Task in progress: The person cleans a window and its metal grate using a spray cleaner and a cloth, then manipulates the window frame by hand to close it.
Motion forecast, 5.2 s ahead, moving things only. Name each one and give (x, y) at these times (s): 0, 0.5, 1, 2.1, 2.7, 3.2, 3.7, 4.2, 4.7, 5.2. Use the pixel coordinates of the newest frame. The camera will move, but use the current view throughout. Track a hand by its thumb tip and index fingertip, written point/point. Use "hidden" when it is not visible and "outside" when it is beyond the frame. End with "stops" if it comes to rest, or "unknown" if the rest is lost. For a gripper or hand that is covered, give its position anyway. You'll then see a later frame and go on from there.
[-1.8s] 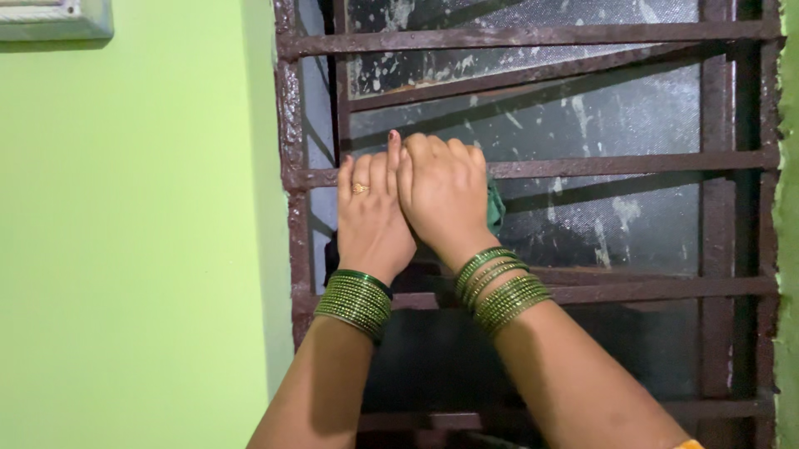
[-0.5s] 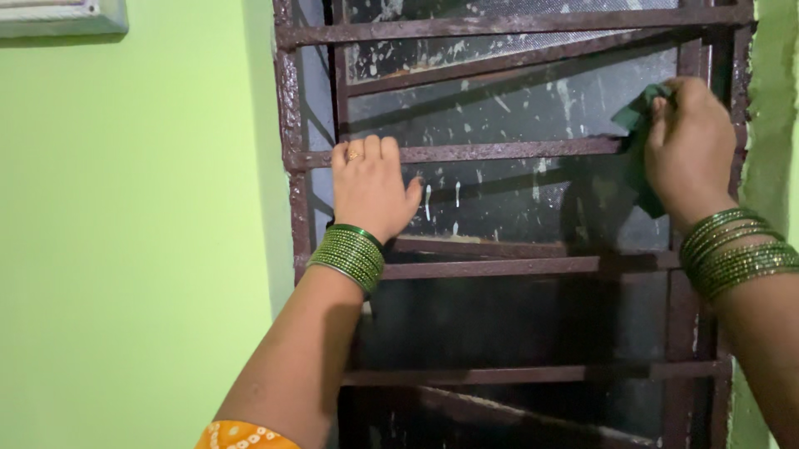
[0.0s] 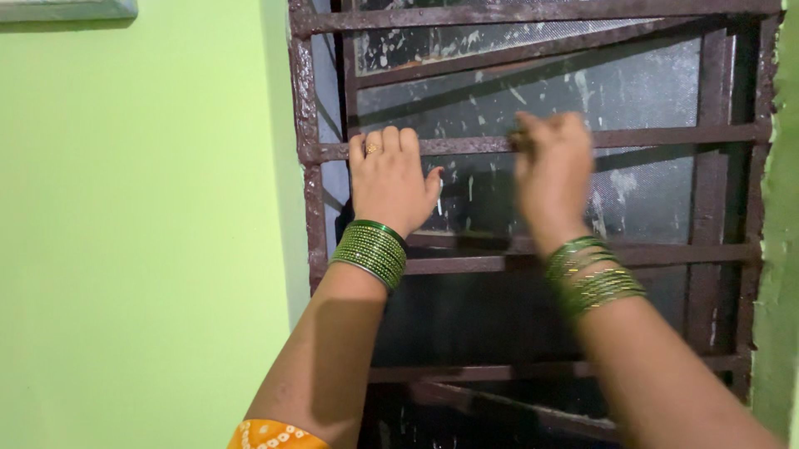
green cloth: (517, 137) (490, 157) (780, 338) hidden hidden hidden (650, 192) (576, 139) (471, 174) (515, 149)
Colin spray bottle: hidden hidden hidden outside outside (453, 313) (421, 294) (449, 276) (381, 344) (399, 362)
left hand: (437, 169)/(408, 147) (426, 170)/(408, 142) (475, 219)/(456, 173) outside (641, 407)/(656, 385) (468, 168)/(455, 197) (448, 154)/(434, 187) (485, 144)/(473, 180) (387, 216)/(391, 222) (388, 257)/(396, 252)
right hand: (525, 149)/(519, 122) (499, 162)/(488, 150) (765, 252)/(750, 255) outside unknown

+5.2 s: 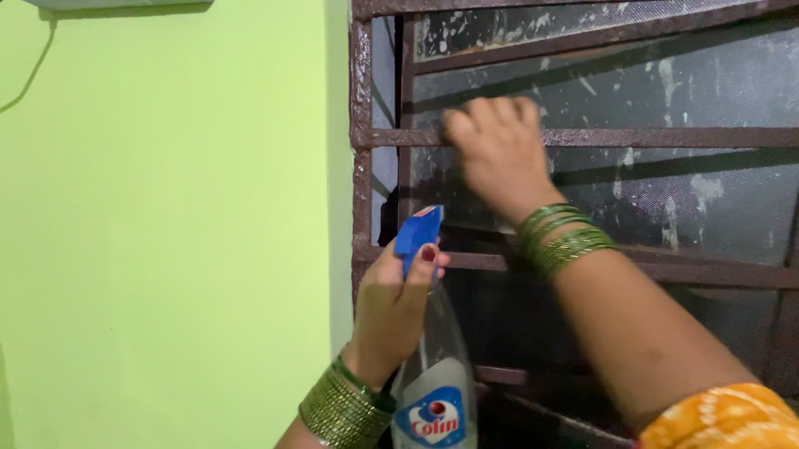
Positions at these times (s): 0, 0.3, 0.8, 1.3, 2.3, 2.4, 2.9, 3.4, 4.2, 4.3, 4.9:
green cloth: (575, 142) (604, 128) (575, 92) (468, 135) (597, 119) (539, 118) (438, 146) (520, 228) (524, 235) (524, 234) (520, 240)
Colin spray bottle: (428, 349) (444, 333) (446, 333) (449, 330) (442, 338) (439, 336) (438, 336) (465, 357) (492, 368) (490, 364) (484, 374)
left hand: (426, 245)/(436, 241) (448, 228)/(452, 228) (469, 237)/(458, 226) (471, 242)/(452, 230) (477, 245)/(456, 240) (473, 245)/(452, 237) (462, 243)/(452, 243) (464, 236)/(489, 249) (489, 239)/(502, 263) (489, 239)/(500, 263) (496, 249)/(492, 247)
right hand: (467, 131)/(451, 120) (614, 127)/(615, 123) (564, 100)/(586, 80) (477, 145)/(471, 121) (597, 114)/(603, 114) (537, 121)/(543, 114) (450, 153)/(434, 134) (546, 182)/(529, 172) (539, 183)/(516, 181) stops

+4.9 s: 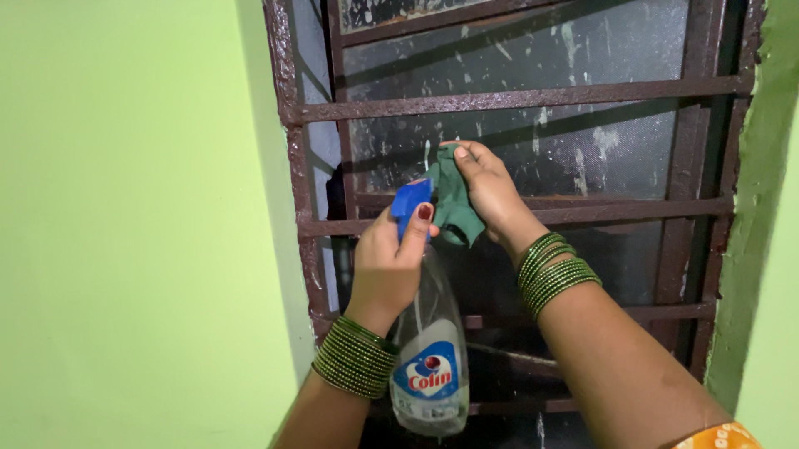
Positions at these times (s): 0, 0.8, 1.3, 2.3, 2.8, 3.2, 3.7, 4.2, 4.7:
green cloth: (453, 200) (552, 110) (458, 116) (545, 90) (449, 115) (433, 98) (516, 90) (586, 125) (513, 139)
Colin spray bottle: (424, 318) (396, 301) (393, 298) (400, 302) (397, 298) (399, 302) (401, 302) (395, 301) (390, 303)
left hand: (423, 207)/(424, 207) (402, 214)/(396, 194) (397, 216)/(394, 194) (401, 218)/(393, 207) (398, 216)/(392, 199) (397, 219)/(394, 199) (397, 220)/(395, 198) (397, 220)/(393, 199) (396, 220)/(393, 210)
right hand: (460, 148)/(441, 149) (485, 79)/(495, 62) (386, 115)/(370, 85) (556, 81)/(550, 69) (388, 107)/(372, 82) (450, 108)/(432, 83) (534, 95)/(523, 80) (595, 85)/(585, 72) (456, 109)/(439, 89)

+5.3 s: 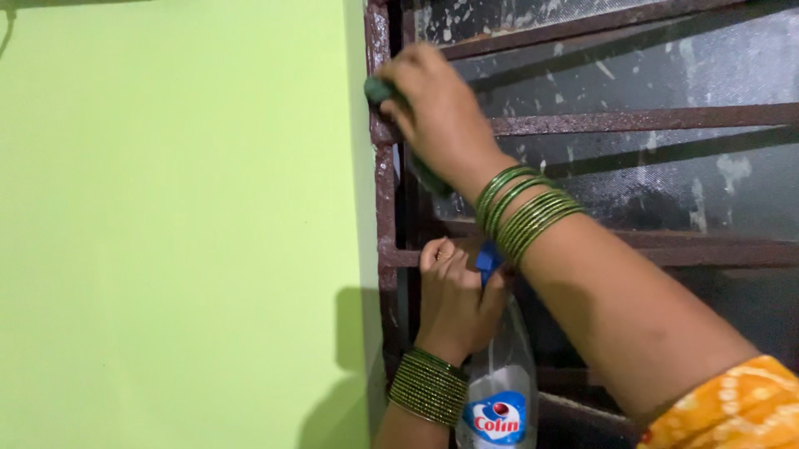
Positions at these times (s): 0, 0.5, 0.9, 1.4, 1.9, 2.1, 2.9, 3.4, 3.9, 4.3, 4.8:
green cloth: (397, 118) (402, 124) (477, 124) (626, 159) (429, 137) (401, 147) (462, 132) (589, 126) (445, 116) (453, 118) (602, 118)
left hand: (506, 265)/(499, 256) (515, 263)/(499, 243) (519, 263)/(502, 244) (518, 259)/(502, 247) (511, 265)/(492, 255) (510, 269)/(493, 266) (522, 265)/(505, 238) (519, 268)/(498, 248) (512, 270)/(491, 256) (518, 272)/(498, 252) (519, 269)/(498, 248)
right hand: (384, 104)/(379, 75) (434, 146)/(398, 131) (509, 148)/(475, 131) (624, 129)/(593, 117) (431, 95)/(402, 86) (401, 123)/(378, 109) (505, 163)/(471, 146) (627, 146)/(600, 131) (474, 124)/(426, 86) (486, 150)/(437, 120) (620, 154)/(583, 113)

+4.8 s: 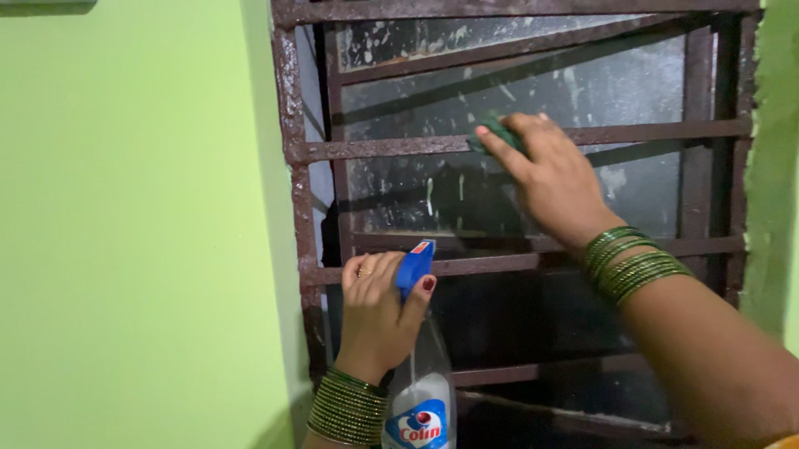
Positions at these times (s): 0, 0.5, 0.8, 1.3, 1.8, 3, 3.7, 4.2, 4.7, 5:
green cloth: (494, 136) (612, 113) (435, 123) (428, 138) (598, 132) (608, 132) (743, 116) (558, 118) (668, 115) (712, 107)
Colin spray bottle: (419, 372) (419, 375) (416, 378) (419, 378) (429, 374) (555, 365) (561, 371) (556, 363) (556, 362) (556, 355)
left hand: (429, 276)/(413, 258) (423, 275)/(407, 265) (421, 278)/(408, 263) (422, 280)/(411, 261) (423, 273)/(414, 251) (551, 262)/(523, 252) (552, 264)/(528, 253) (550, 267)/(523, 254) (549, 268)/(520, 251) (551, 268)/(526, 246)
right hand: (513, 168)/(477, 132) (648, 133)/(606, 107) (467, 143)/(422, 112) (457, 165)/(410, 135) (619, 160)/(581, 124) (633, 161)/(590, 123) (757, 142)/(724, 101) (583, 156)/(552, 110) (675, 152)/(674, 104) (749, 146)/(720, 106)

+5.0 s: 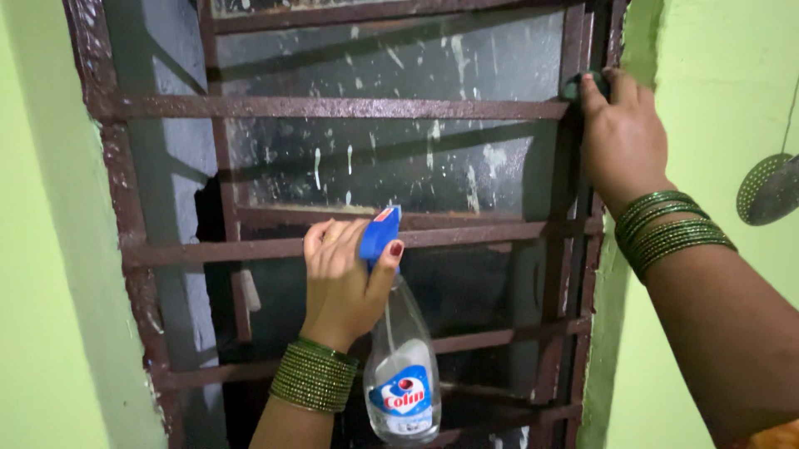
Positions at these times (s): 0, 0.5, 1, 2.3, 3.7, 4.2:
green cloth: (582, 87) (586, 141) (558, 140) (620, 157) (576, 44) (610, 73)
Colin spray bottle: (397, 334) (396, 338) (393, 344) (470, 362) (518, 303) (521, 317)
left hand: (397, 244)/(382, 220) (397, 245)/(382, 227) (398, 249)/(377, 232) (489, 235)/(455, 217) (530, 212)/(499, 199) (527, 208)/(500, 209)
right hand: (609, 129)/(588, 86) (614, 169)/(589, 125) (570, 168)/(565, 127) (629, 143)/(632, 114) (579, 69)/(596, 47) (621, 81)/(637, 66)

